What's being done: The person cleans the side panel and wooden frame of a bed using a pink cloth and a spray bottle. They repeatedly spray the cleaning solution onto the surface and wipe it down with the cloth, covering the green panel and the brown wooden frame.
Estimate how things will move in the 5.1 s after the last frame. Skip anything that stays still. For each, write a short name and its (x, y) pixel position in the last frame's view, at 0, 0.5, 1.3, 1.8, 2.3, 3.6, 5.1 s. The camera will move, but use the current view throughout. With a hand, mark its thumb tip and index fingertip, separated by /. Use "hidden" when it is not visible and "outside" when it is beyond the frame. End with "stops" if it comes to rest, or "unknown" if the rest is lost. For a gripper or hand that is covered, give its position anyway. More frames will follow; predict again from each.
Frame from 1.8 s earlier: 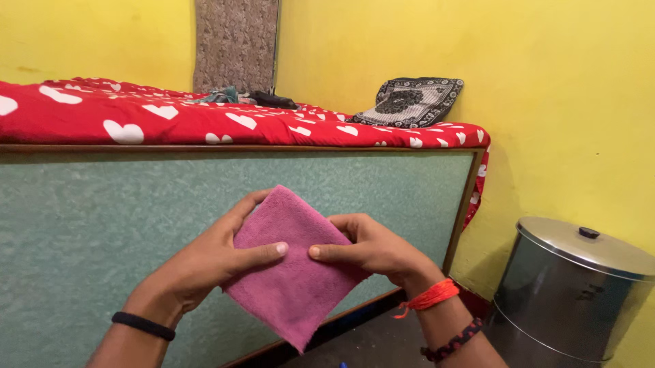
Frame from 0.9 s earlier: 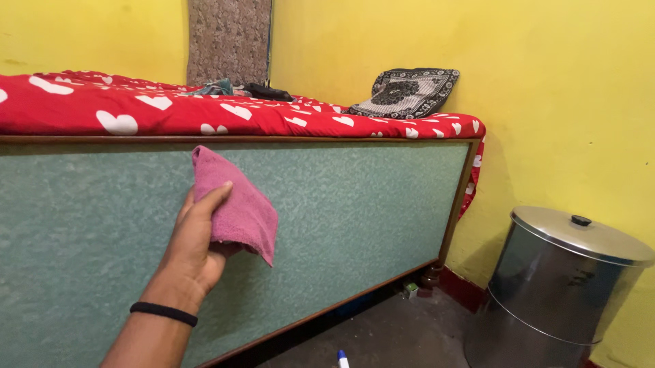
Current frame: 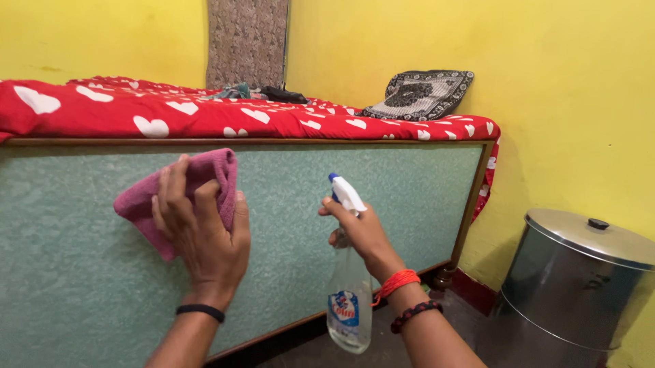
pink cloth: (179, 196) (200, 224) (208, 195) (211, 187) (209, 209) (237, 209) (184, 208)
clear spray bottle with white trigger: (348, 274) (348, 288) (342, 296) (344, 293) (347, 288) (397, 290) (386, 269)
left hand: (241, 197)/(220, 185) (229, 231)/(224, 211) (234, 191)/(218, 191) (243, 201)/(232, 190) (239, 244)/(238, 185) (261, 240)/(261, 187) (222, 231)/(204, 181)
right hand: (327, 200)/(327, 201) (318, 220)/(319, 229) (315, 224)/(315, 230) (315, 225)/(317, 233) (324, 224)/(324, 237) (365, 227)/(366, 243) (370, 214)/(367, 219)

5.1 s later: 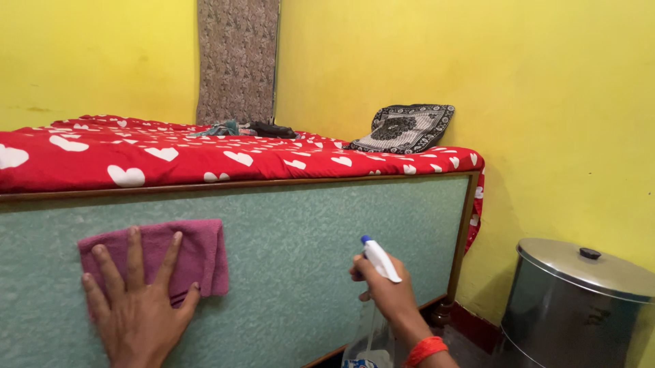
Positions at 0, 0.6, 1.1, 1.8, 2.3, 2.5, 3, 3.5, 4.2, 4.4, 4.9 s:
pink cloth: (156, 264) (296, 274) (268, 231) (275, 262) (276, 248) (262, 233) (280, 233) (285, 243) (286, 233) (287, 235) (287, 246)
clear spray bottle with white trigger: (375, 325) (378, 303) (390, 292) (374, 317) (375, 314) (379, 317) (364, 318) (356, 324) (365, 281) (360, 281) (370, 301)
left hand: (199, 286)/(179, 233) (304, 294)/(317, 260) (289, 253)/(291, 207) (296, 291)/(291, 238) (289, 276)/(297, 227) (274, 264)/(287, 217) (285, 259)/(304, 213) (292, 273)/(312, 224) (302, 255)/(315, 214) (304, 253)/(315, 215) (302, 262)/(316, 226)
right hand: (357, 258)/(355, 263) (356, 253)/(352, 258) (366, 233)/(361, 237) (352, 255)/(354, 260) (346, 251)/(353, 253) (347, 255)/(353, 256) (334, 261)/(341, 261) (320, 264)/(324, 256) (326, 223)/(323, 222) (329, 226)/(326, 228) (326, 246)/(326, 238)

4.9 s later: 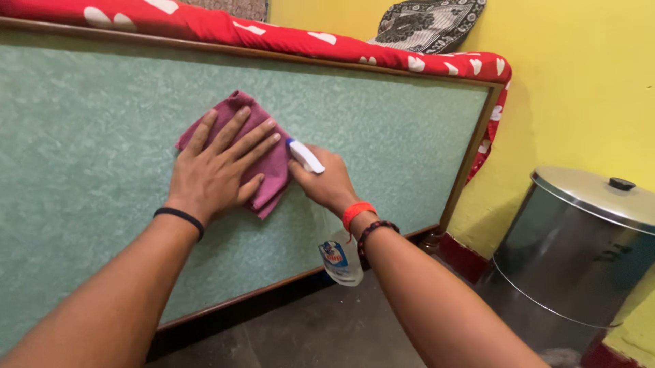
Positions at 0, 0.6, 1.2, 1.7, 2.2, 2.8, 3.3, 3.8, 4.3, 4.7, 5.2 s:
pink cloth: (237, 153) (242, 179) (225, 226) (222, 183) (230, 240) (264, 255) (296, 249) (364, 213) (371, 183) (328, 129) (305, 145)
clear spray bottle with white trigger: (332, 223) (319, 242) (322, 256) (321, 262) (297, 304) (289, 345) (302, 336) (302, 336) (294, 304) (235, 174) (131, 193)
left hand: (259, 177)/(276, 131) (259, 198)/(272, 154) (238, 245)/(255, 203) (240, 205)/(253, 162) (237, 267)/(261, 215) (259, 262)/(264, 250) (288, 224)/(305, 228) (307, 320)/(291, 266) (317, 281)/(309, 272) (259, 117)/(256, 138) (214, 133)/(212, 158)
right hand: (291, 160)/(294, 151) (312, 178)/(316, 177) (311, 196)/(316, 191) (308, 203)/(315, 201) (281, 267)/(298, 254) (270, 336)/(293, 282) (335, 228)/(321, 230) (377, 193)/(373, 194) (381, 156)/(385, 157) (300, 127)/(311, 96) (283, 164)/(301, 119)

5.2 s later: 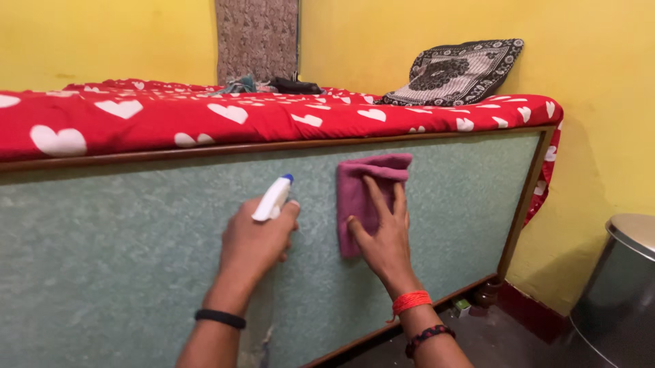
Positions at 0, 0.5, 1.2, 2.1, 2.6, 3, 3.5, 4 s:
pink cloth: (370, 202) (341, 196) (348, 226) (365, 225) (344, 230) (337, 231) (349, 228) (366, 233)
clear spray bottle with white trigger: (258, 291) (279, 308) (281, 307) (283, 309) (286, 311) (287, 310) (287, 311) (291, 305)
left hand: (294, 203)/(290, 224) (303, 205)/(295, 215) (284, 222)/(278, 236) (278, 220)/(273, 233) (279, 220)/(272, 231) (279, 220)/(271, 232) (280, 223)/(272, 235) (280, 222)/(278, 231)
right hand: (349, 220)/(366, 178) (330, 220)/(341, 179) (344, 257)/(349, 211) (338, 243)/(365, 201) (328, 260)/(345, 209) (319, 262)/(335, 210) (329, 256)/(347, 207) (347, 257)/(363, 211)

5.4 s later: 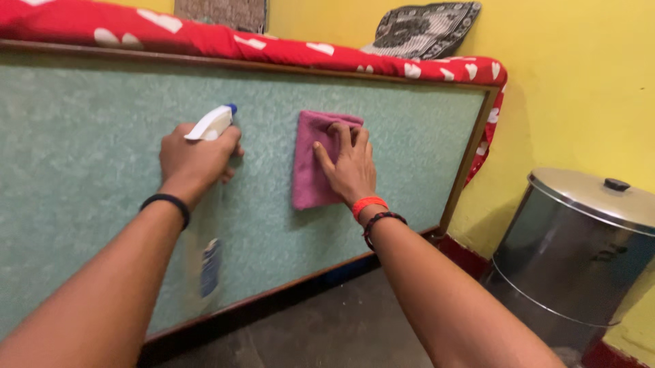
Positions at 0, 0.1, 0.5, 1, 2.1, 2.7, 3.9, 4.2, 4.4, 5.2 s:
pink cloth: (325, 158) (327, 162) (330, 163) (328, 169) (345, 170) (360, 175) (358, 168) (331, 164) (365, 172) (358, 170)
clear spray bottle with white trigger: (207, 220) (218, 215) (240, 225) (246, 238) (258, 233) (248, 252) (256, 242) stops
left hand: (233, 134)/(235, 152) (235, 132)/(237, 148) (253, 153)/(252, 167) (271, 168)/(268, 184) (280, 167)/(278, 181) (272, 178)/(277, 191) (282, 177)/(285, 189) stops
right hand: (314, 150)/(331, 130) (309, 153)/(330, 127) (309, 160)/(333, 130) (310, 168)/(329, 136) (331, 164)/(360, 140) (345, 171)/(370, 150) (338, 165)/(362, 141) (319, 183)/(332, 150) (352, 168)/(376, 149) (338, 173)/(358, 145)

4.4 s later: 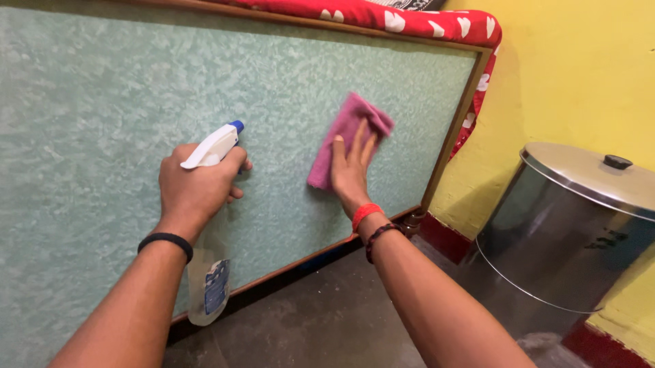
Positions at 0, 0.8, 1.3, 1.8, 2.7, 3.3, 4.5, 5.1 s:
pink cloth: (349, 143) (340, 141) (347, 137) (344, 145) (308, 141) (327, 162) (261, 250) (268, 271)
clear spray bottle with white trigger: (210, 233) (208, 233) (208, 233) (207, 233) (209, 232) (208, 232) (192, 245) (185, 247)
left hand: (240, 152)/(245, 164) (238, 151)/(242, 166) (239, 150)/(244, 166) (238, 150)/(243, 164) (238, 152)/(243, 166) (238, 153)/(242, 166) (234, 157)/(235, 177) (227, 155)/(228, 173)
right hand: (333, 138)/(362, 116) (316, 144)/(340, 110) (326, 137)/(355, 105) (322, 147)/(349, 112) (292, 170)/(306, 124) (302, 172)/(328, 133) (254, 275)/(255, 234) (252, 264)/(285, 246)

